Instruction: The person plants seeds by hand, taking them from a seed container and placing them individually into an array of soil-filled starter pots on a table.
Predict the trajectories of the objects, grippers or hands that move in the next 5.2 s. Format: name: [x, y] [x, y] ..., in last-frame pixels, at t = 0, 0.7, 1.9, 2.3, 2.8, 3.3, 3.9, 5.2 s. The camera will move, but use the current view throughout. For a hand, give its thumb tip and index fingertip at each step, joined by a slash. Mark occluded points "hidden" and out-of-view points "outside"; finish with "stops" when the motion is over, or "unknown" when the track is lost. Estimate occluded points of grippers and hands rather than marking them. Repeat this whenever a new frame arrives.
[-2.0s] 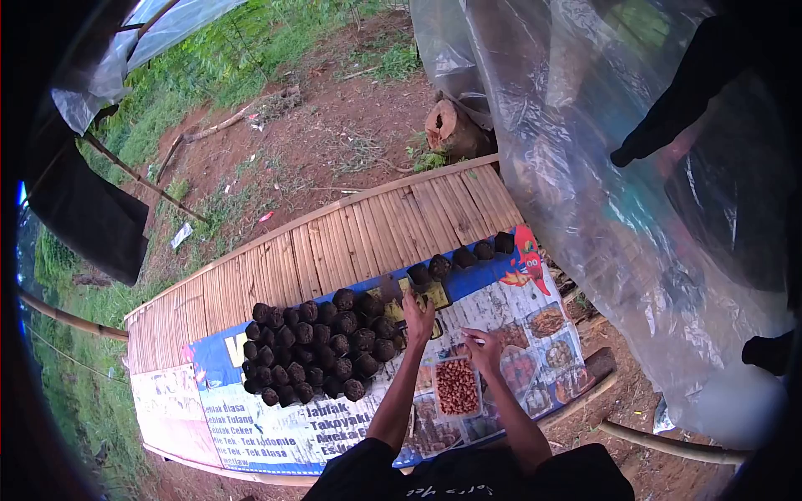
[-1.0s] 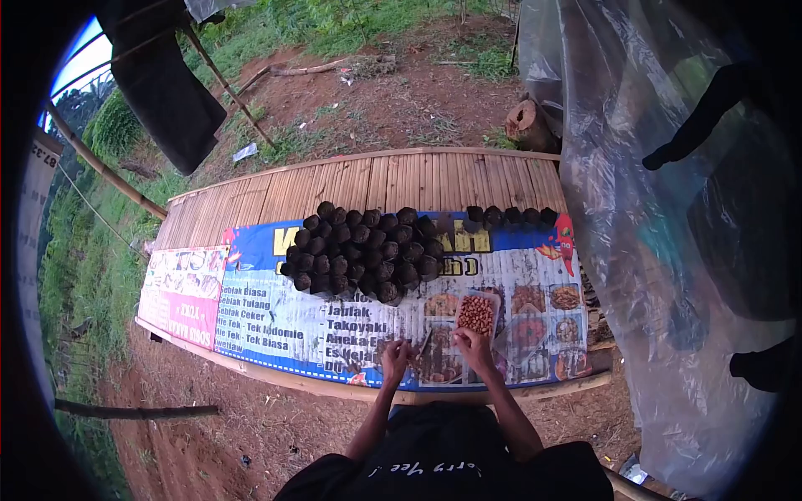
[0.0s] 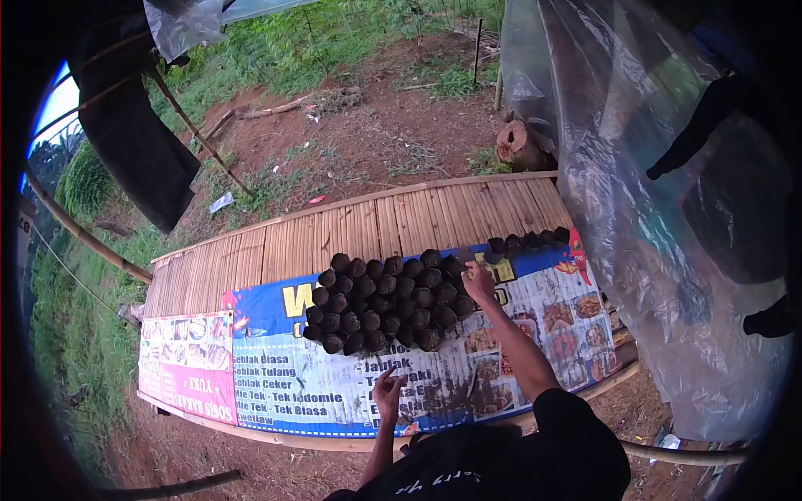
small black soil-filled starter pot: hidden [486, 270] [450, 382] [447, 389] [451, 390] [450, 389] [450, 388] [452, 395]
left hand: [400, 377]/[393, 369] [399, 380]/[399, 375] [438, 385]/[433, 385] [436, 390]/[431, 389] [448, 405]/[447, 399] [447, 391]/[438, 380] [440, 386]/[436, 384] [442, 393]/[439, 392]
right hand: [461, 273]/[467, 263] [499, 265]/[500, 270] [461, 386]/[465, 388] [457, 387]/[462, 389] [469, 382]/[477, 374] [480, 382]/[481, 373] [474, 383]/[474, 380] [461, 390]/[464, 386]

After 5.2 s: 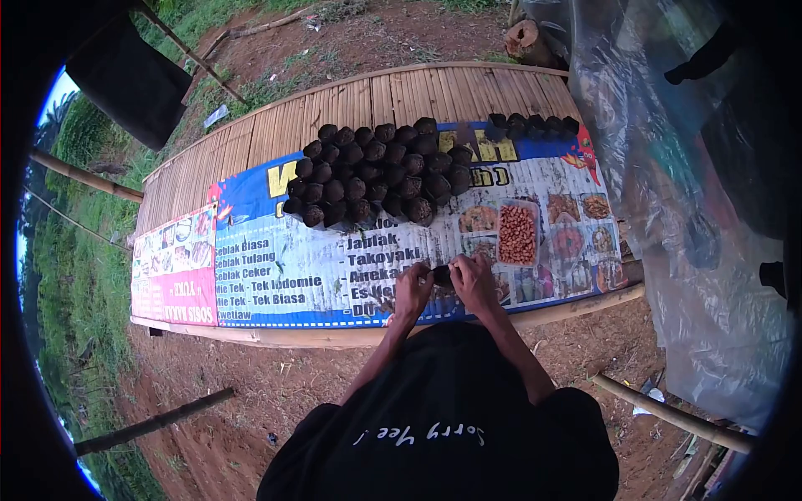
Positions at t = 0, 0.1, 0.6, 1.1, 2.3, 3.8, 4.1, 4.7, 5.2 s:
small black soil-filled starter pot: [441, 276] [441, 276] [443, 274] [444, 275] [438, 280] [426, 282] [429, 282] [425, 279] [422, 281]
right hand: [452, 269]/[456, 265] [449, 269]/[452, 267] [451, 271]/[454, 269] [452, 271]/[456, 269] [446, 276]/[451, 272] [433, 276]/[439, 277] stops

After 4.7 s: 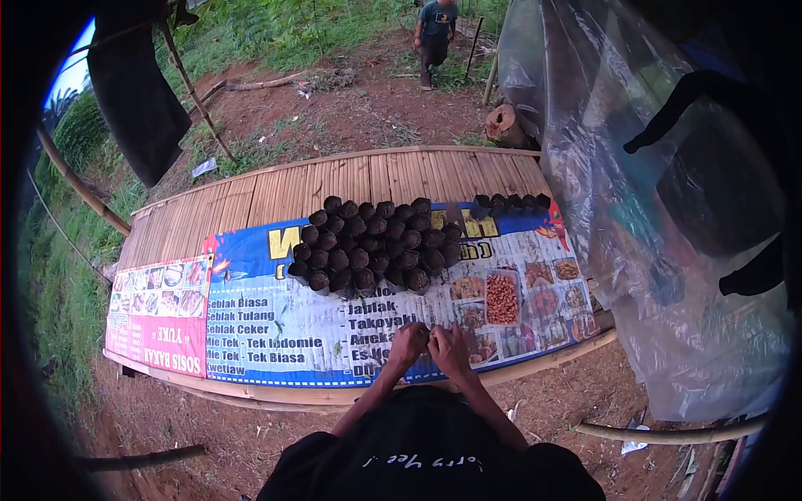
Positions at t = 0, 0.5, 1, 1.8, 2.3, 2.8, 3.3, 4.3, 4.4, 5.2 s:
left hand: [426, 334]/[424, 330] [422, 336]/[420, 333] [418, 333]/[414, 331] [416, 331]/[412, 329] [413, 330]/[411, 328] [414, 333]/[411, 331] [416, 349]/[419, 326] stops

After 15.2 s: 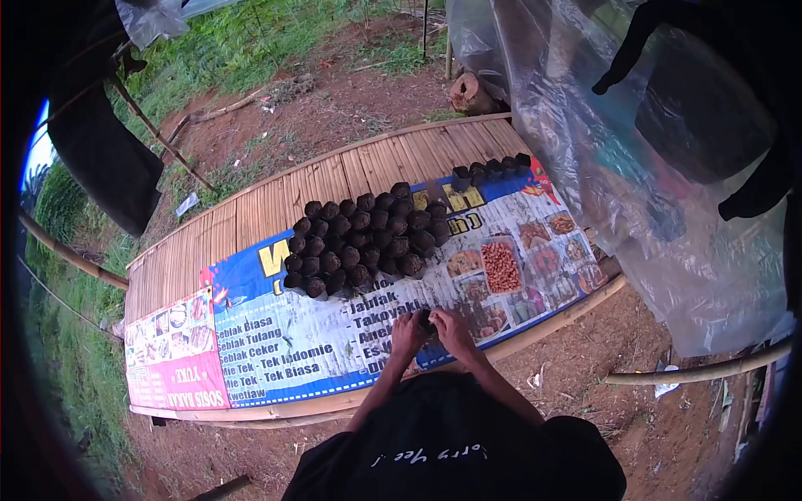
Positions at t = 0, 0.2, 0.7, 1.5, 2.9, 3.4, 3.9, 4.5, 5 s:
left hand: [429, 330]/[422, 312] [426, 328]/[422, 312] [425, 335]/[422, 313] [402, 320]/[398, 308] [412, 321]/[410, 309] [423, 332]/[421, 313] stops
right hand: [433, 319]/[433, 316] [437, 318]/[435, 316] [465, 305]/[461, 306] [495, 267]/[496, 258] [436, 321]/[438, 315] [432, 318]/[432, 318] [433, 312]/[434, 310] [430, 322]/[441, 309] [430, 323]/[439, 311]

